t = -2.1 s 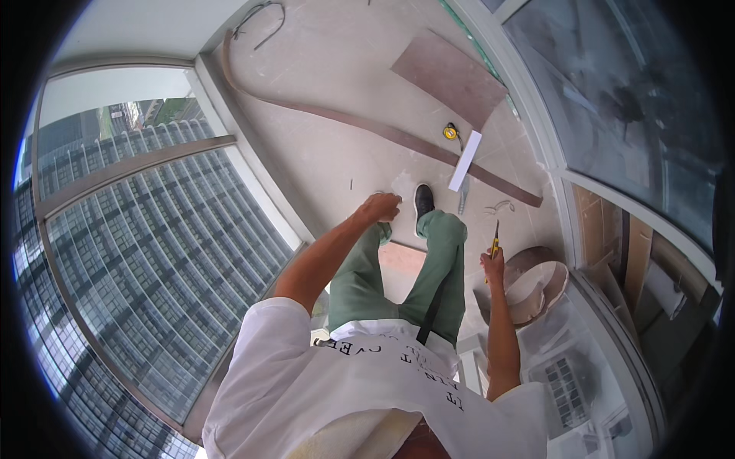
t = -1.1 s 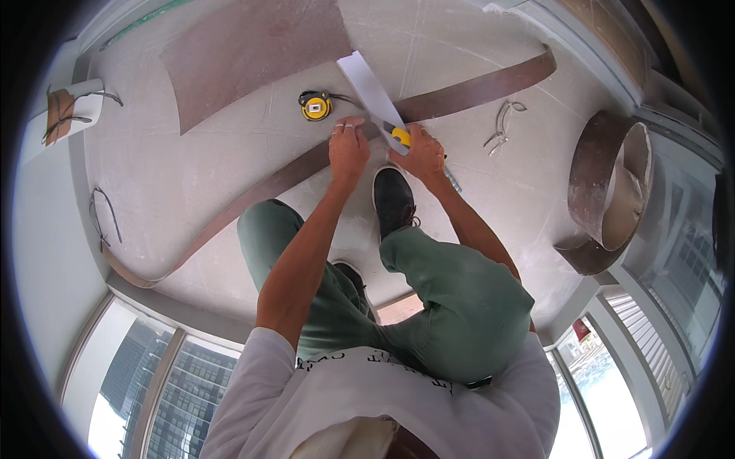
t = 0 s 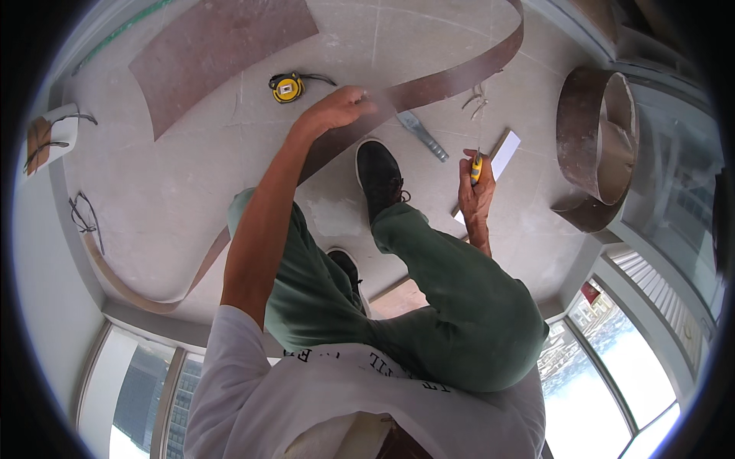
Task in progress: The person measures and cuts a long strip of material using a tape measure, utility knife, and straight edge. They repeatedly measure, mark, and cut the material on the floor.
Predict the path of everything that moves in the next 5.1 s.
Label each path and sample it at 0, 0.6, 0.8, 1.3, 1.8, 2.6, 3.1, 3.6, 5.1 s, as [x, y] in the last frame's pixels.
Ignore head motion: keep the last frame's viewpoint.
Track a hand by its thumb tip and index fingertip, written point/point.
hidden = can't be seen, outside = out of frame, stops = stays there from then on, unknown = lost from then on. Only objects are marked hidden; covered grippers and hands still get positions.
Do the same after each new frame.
yellow utility knife: [475, 168] [400, 133] [404, 129] [406, 130] [411, 143] [456, 152] [479, 158] stops
long brown laminate strip: [327, 143] [302, 182] [303, 183] [307, 187] [255, 204] [300, 183] [237, 193] [281, 160] [325, 125]
left hand: [377, 109]/[374, 97] [366, 117]/[366, 106] [371, 117]/[371, 105] [373, 120]/[374, 113] [354, 84]/[347, 74] [355, 97]/[350, 89] [318, 120]/[302, 106] [301, 132]/[294, 132] [312, 104]/[300, 88]
right hand: [463, 160]/[470, 154] [400, 148]/[404, 141] [404, 141]/[410, 133] [406, 144]/[413, 134] [414, 157]/[421, 150] [441, 129]/[461, 103] [409, 42]/[417, 43] [451, 45]/[461, 48] [364, 122]/[362, 104]

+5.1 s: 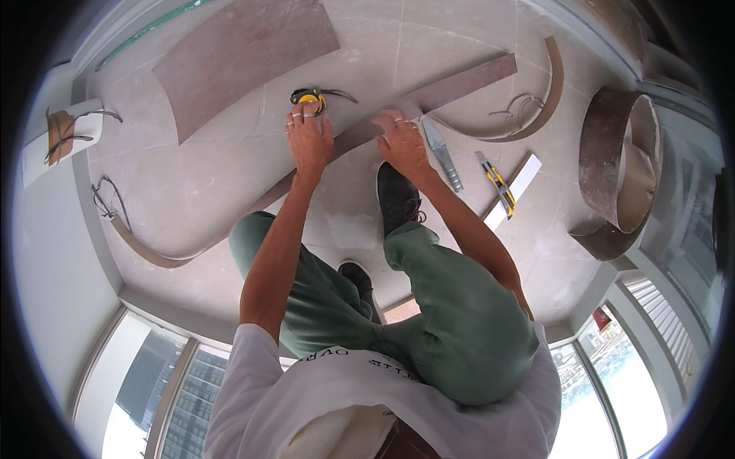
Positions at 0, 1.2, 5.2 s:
long brown laminate strip: [339, 143] [337, 269] hidden
yellow and black tape measure: [309, 103] [473, 232] hidden
left hand: [329, 119]/[317, 104] [452, 229]/[434, 181] unknown
right hand: [379, 138]/[378, 121] [420, 247]/[432, 162] unknown

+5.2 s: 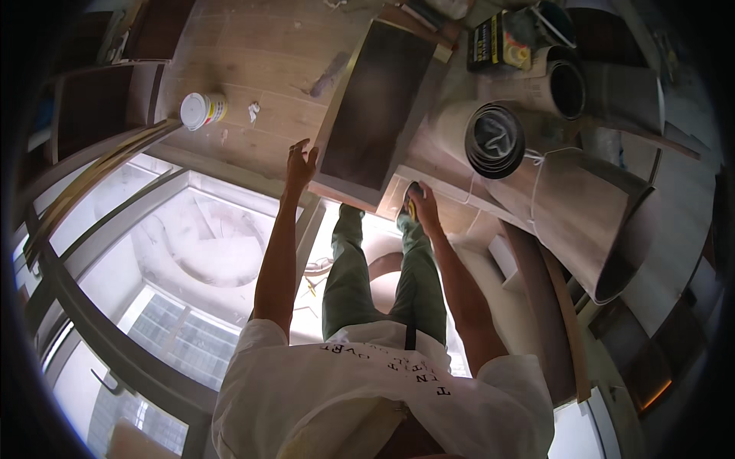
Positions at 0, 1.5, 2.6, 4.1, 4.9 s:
yellow and black tape measure: [412, 197] [429, 95] [336, 170] [334, 225] [332, 219]
glossy metallic laminate sheet: [377, 103] [393, 46] [398, 37] [410, 44] [356, 105]
left hand: [316, 147]/[306, 139] [344, 44]/[351, 48] [338, 162]/[341, 160] [331, 219]/[337, 218] [330, 213]/[337, 212]
right hand: [410, 191]/[417, 182] [430, 73]/[441, 69] [338, 163]/[340, 153] [437, 2]/outside [356, 58]/[346, 42]

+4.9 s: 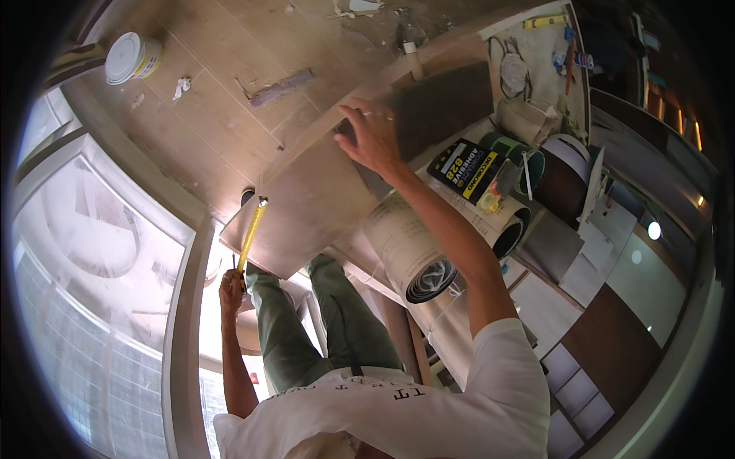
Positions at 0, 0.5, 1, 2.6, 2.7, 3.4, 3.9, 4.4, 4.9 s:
yellow and black tape measure: [237, 282] [240, 267] [235, 262] [215, 255] [213, 256] [238, 281] [260, 337] [269, 386] [235, 380]
glossy metallic laminate sheet: [318, 193] [312, 206] [302, 213] stops
left hand: [236, 275]/[242, 274] [244, 263]/[245, 262] [241, 258]/[242, 255] [219, 248]/[222, 252] [219, 248]/[222, 251] [241, 276]/[243, 275] [267, 336]/[265, 332] [266, 386]/[268, 378] [232, 379]/[236, 374]
right hand: [345, 135]/[348, 110] [366, 140]/[372, 112] [398, 100]/[396, 100] [409, 86]/[413, 76] [409, 87]/[413, 76] [409, 95]/[412, 83] [285, 286]/[276, 270] [249, 368]/[238, 353] [209, 373]/[206, 368]

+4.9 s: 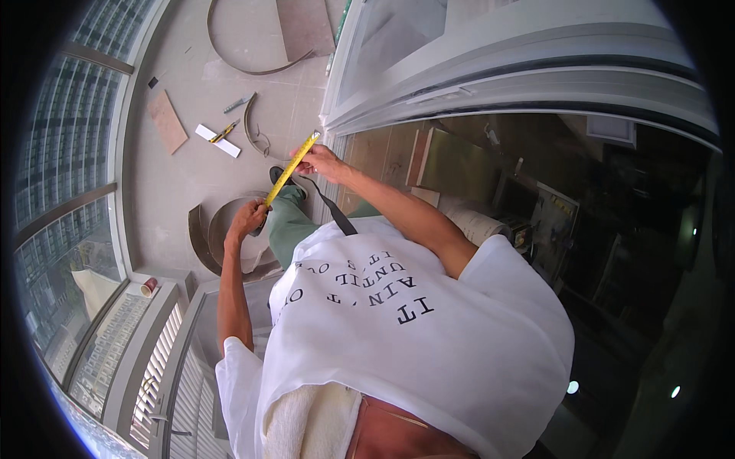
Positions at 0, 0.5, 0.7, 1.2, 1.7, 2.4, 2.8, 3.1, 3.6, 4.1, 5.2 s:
long brown laminate strip: [232, 65] [232, 65] [232, 65] [232, 65] [232, 65] [232, 65] [226, 29] [226, 25] [233, 31] [233, 30] outside
yellow and black tape measure: [258, 213] [261, 216] [227, 232] [168, 196] [145, 64] [204, 38] [209, 31] [226, 21] [235, 24] hidden outside
left hand: [264, 206]/[268, 210] [263, 204]/[270, 209] [228, 220]/[235, 224] [171, 187]/[178, 191] [152, 61]/[151, 64] [198, 49]/[209, 44] [208, 38]/[210, 38] [225, 25]/[225, 26] [232, 30]/[232, 31] [234, 33]/[234, 33] outside
right hand: [297, 160]/[290, 158] [345, 180]/[342, 176] [333, 149]/[331, 145] [288, 133]/[290, 132] [233, 56]/[235, 58] [270, 79]/[272, 73] [268, 77]/[273, 80] [264, 83]/[269, 92] [269, 90]/[278, 92] [259, 89]/[268, 87] [249, 8]/outside

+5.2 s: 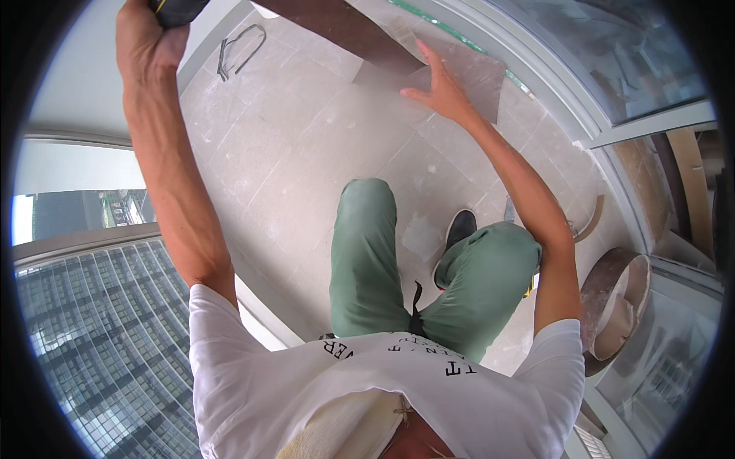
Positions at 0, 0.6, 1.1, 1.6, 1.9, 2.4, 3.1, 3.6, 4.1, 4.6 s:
long brown laminate strip: [339, 25] [361, 110] [394, 160] [381, 181] [383, 184] [401, 182] [450, 179] stops
yellow and black tape measure: [178, 9] [206, 119] [291, 192] [294, 213] [317, 197] [374, 159] [444, 201] [425, 188] stops
left hand: outside [190, 105]/[194, 104] [280, 178]/[286, 181] [287, 194]/[295, 201] [298, 201]/[305, 210] [384, 167]/[381, 143] [466, 208]/[463, 191] [440, 182]/[433, 188] stops
right hand: [411, 94]/[421, 50] [487, 148]/[504, 149] [483, 168]/[495, 159] [489, 177]/[504, 165] [494, 179]/[509, 168] [498, 182]/[510, 171] [513, 197]/[512, 197] [560, 185]/[565, 189] [568, 184]/[571, 185] [569, 180]/[572, 182]

